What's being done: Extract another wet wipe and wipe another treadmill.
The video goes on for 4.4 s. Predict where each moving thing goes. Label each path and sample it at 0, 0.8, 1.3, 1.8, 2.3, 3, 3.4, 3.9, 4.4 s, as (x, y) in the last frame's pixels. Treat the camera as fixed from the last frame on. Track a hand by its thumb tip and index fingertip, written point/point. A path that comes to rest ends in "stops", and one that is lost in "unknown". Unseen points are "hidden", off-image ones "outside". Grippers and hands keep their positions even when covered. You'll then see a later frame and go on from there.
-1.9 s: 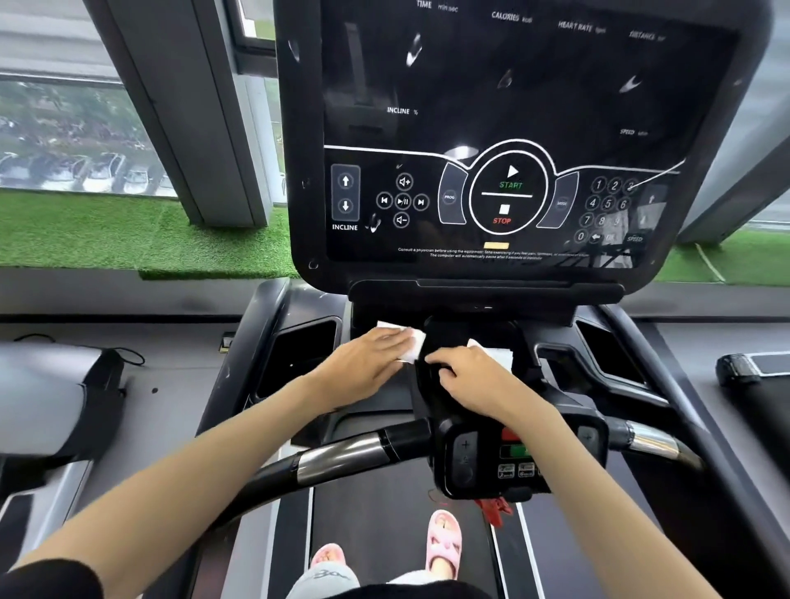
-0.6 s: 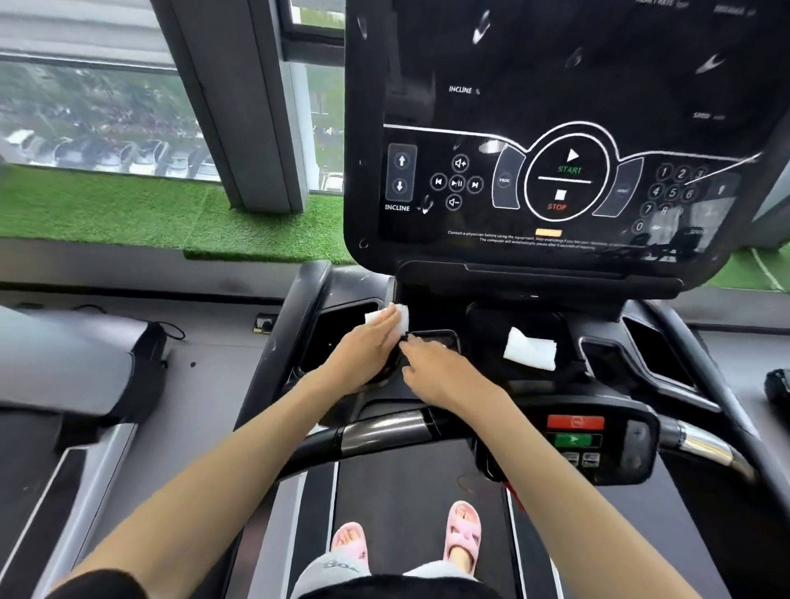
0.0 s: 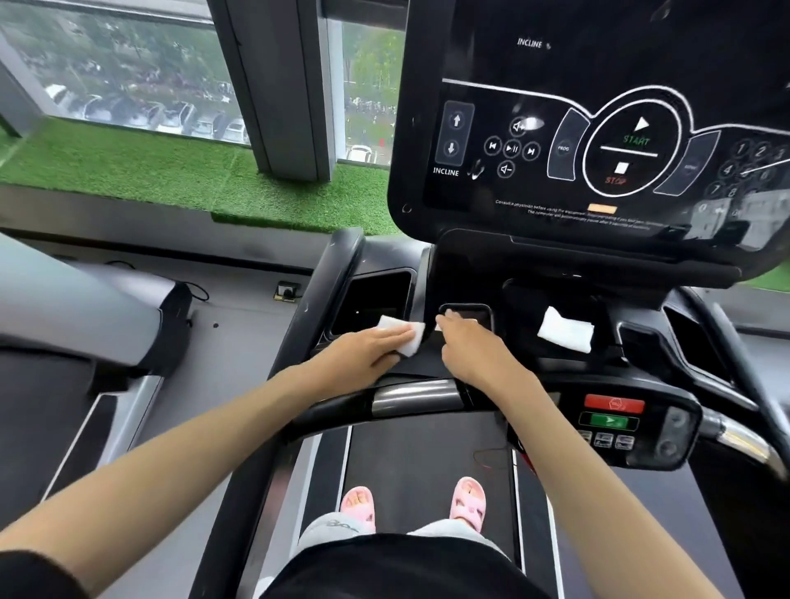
white wet wipe: (404, 335) (371, 341) (343, 348) (329, 324) (381, 331) (350, 313) (380, 362) (359, 359) (383, 329)
left hand: (394, 353)/(413, 327) (347, 359)/(361, 355) (326, 351)/(340, 353) (317, 316)/(330, 309) (365, 328)/(375, 324) (339, 310)/(349, 315) (366, 350)/(379, 352) (341, 351)/(359, 351) (365, 328)/(381, 321)
right hand: (455, 344)/(441, 325) (428, 347)/(415, 333) (429, 345)/(412, 323) (433, 346)/(411, 326) (434, 343)/(413, 323) (443, 347)/(414, 313) stops

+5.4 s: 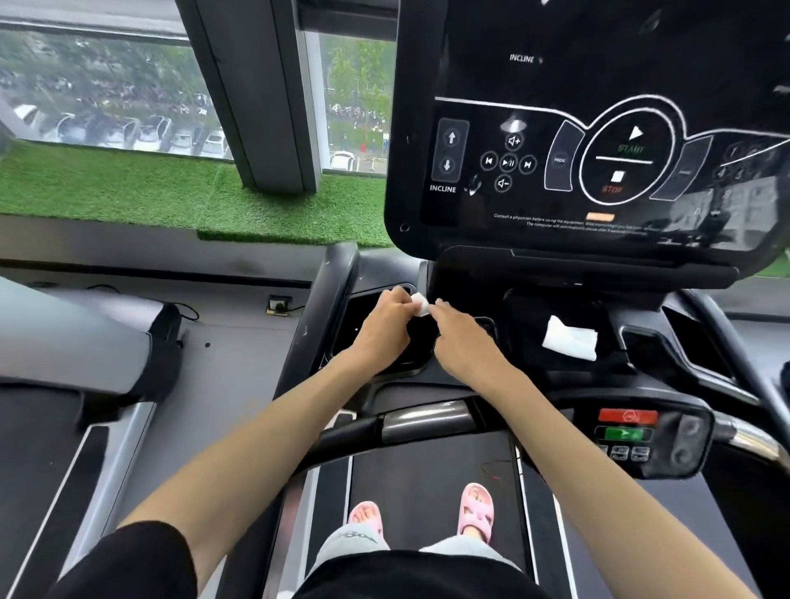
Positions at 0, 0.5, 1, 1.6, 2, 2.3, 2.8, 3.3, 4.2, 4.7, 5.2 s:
white wet wipe: (420, 304) (417, 272) (395, 257) (381, 281) (371, 283) (374, 250) (381, 253) (389, 259) (417, 304) (399, 346) (358, 366)
left hand: (397, 321)/(416, 314) (396, 286)/(412, 287) (375, 271)/(395, 271) (365, 298)/(382, 280) (357, 289)/(367, 282) (365, 254)/(374, 257) (361, 259)/(378, 260) (368, 267)/(388, 268) (418, 307)/(421, 303) (378, 347)/(401, 349) (352, 361)/(365, 364)
right hand: (449, 337)/(425, 302) (415, 323)/(403, 296) (419, 340)/(410, 314) (401, 314)/(394, 279) (402, 317)/(393, 281) (402, 317)/(392, 279) (394, 319)/(390, 281) (386, 322)/(392, 283) (440, 314)/(432, 312) (444, 332)/(421, 318) (453, 340)/(423, 327)

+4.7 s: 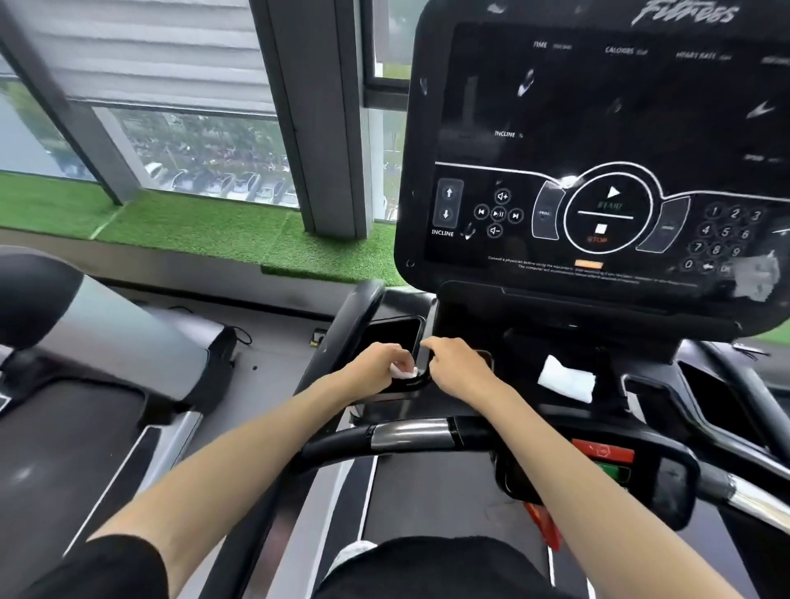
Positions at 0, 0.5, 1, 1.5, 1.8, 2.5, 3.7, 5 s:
white wet wipe: (402, 369) (363, 382) (385, 353) (379, 353) (384, 358) (383, 369) hidden (405, 396)
left hand: (383, 368)/(404, 373) (357, 377)/(368, 380) (372, 367)/(382, 338) (368, 356)/(350, 336) (365, 375)/(374, 365) (362, 372)/(378, 370) (424, 394)/(420, 393) (383, 391)/(379, 396)
right hand: (439, 358)/(422, 345) (445, 365)/(422, 352) (402, 346)/(402, 342) (393, 346)/(390, 344) (390, 352)/(387, 352) (434, 363)/(411, 360) (487, 365)/(462, 335) (456, 380)/(420, 363)

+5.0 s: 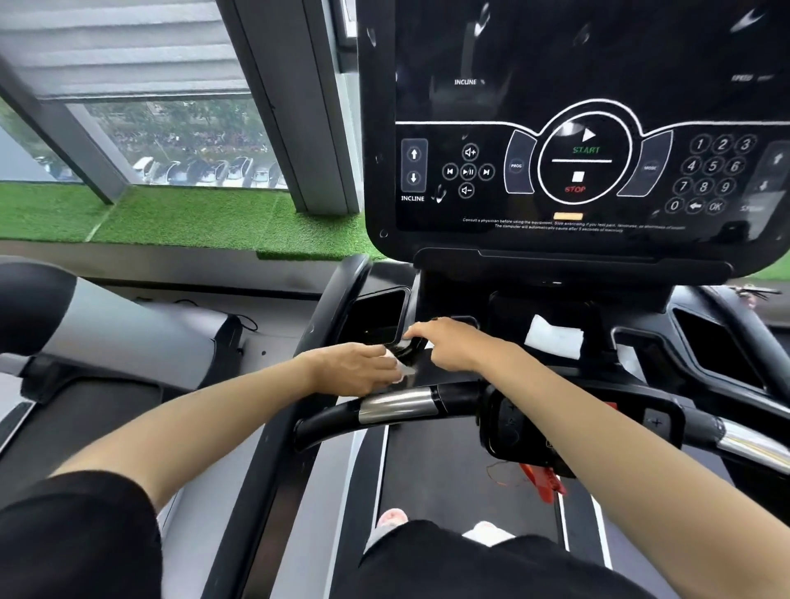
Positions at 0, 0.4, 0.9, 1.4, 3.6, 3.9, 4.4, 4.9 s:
white wet wipe: (393, 368) (381, 380) (349, 387) (329, 344) (407, 283) (376, 243) (389, 224) (388, 237)
left hand: (370, 365)/(368, 371) (349, 376)/(356, 379) (314, 388)/(308, 391) (293, 350)/(324, 345) (408, 291)/(399, 282) (373, 255)/(370, 239) (383, 239)/(392, 237) (373, 254)/(381, 249)
right hand: (439, 349)/(404, 334) (413, 352)/(390, 339) (416, 359)/(394, 353) (416, 361)/(390, 355) (502, 313)/(470, 293) (472, 275)/(444, 250) (451, 286)/(434, 262) (452, 278)/(437, 269)

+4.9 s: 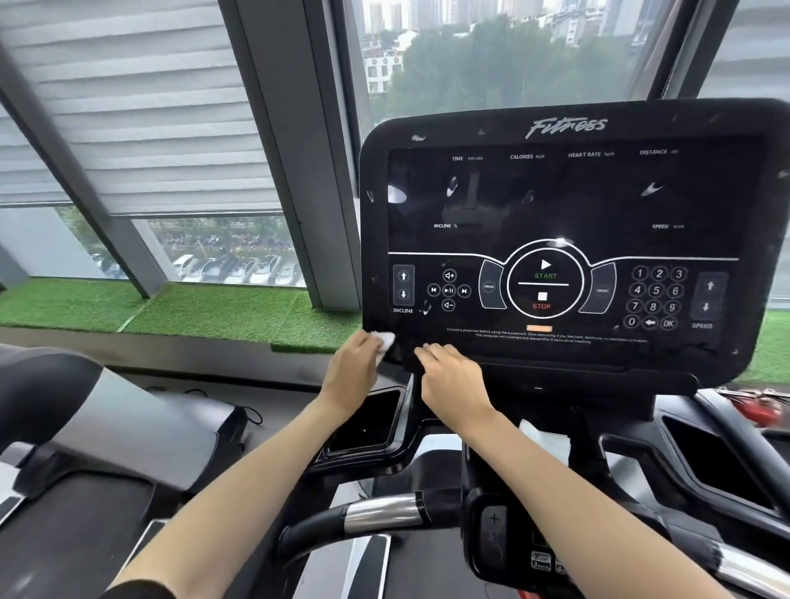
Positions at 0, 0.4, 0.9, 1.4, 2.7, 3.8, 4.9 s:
white wet wipe: (383, 342) (364, 330) (383, 315) (378, 291) (368, 234) (382, 273) (370, 188)
left hand: (369, 357)/(376, 353) (357, 341)/(365, 337) (365, 321)/(376, 321) (359, 296)/(370, 297) (358, 253)/(361, 256) (369, 301)/(376, 287) (362, 213)/(369, 217)
right hand: (438, 382)/(424, 373) (437, 380)/(424, 373) (436, 387)/(424, 376) (420, 349)/(410, 343) (421, 281)/(407, 238) (416, 286)/(408, 242) (423, 284)/(417, 246)

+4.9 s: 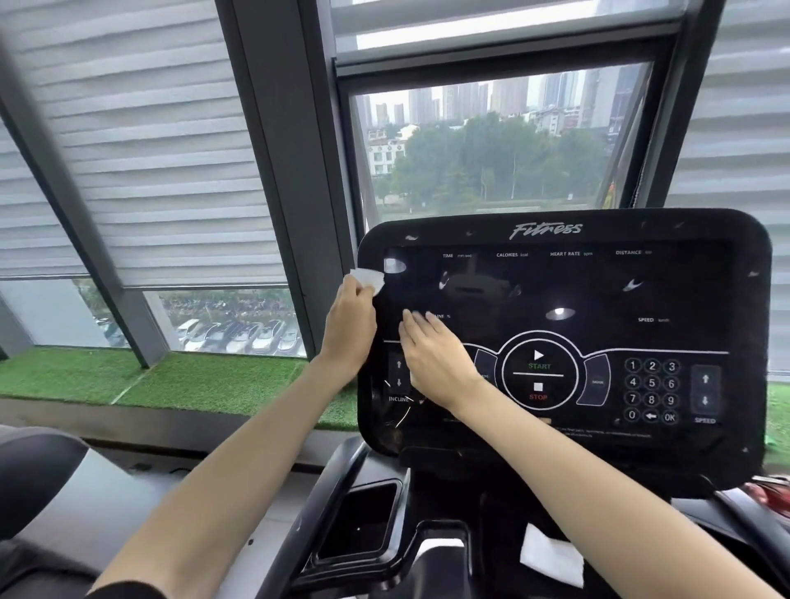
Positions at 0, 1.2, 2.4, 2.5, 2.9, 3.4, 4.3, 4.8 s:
white wet wipe: (367, 280) (363, 259) (365, 238) (368, 228) (359, 233) (414, 229) (403, 246) (429, 223)
left hand: (358, 303)/(366, 307) (355, 279)/(363, 280) (367, 260)/(372, 256) (373, 249)/(376, 241) (354, 267)/(364, 241) (427, 233)/(425, 231) (400, 278)/(409, 234) (417, 262)/(423, 204)
right hand: (419, 372)/(412, 333) (429, 330)/(413, 295) (457, 283)/(449, 238) (453, 274)/(444, 228) (461, 297)/(446, 248) (461, 300)/(447, 248) (455, 283)/(443, 231) (506, 275)/(500, 213)

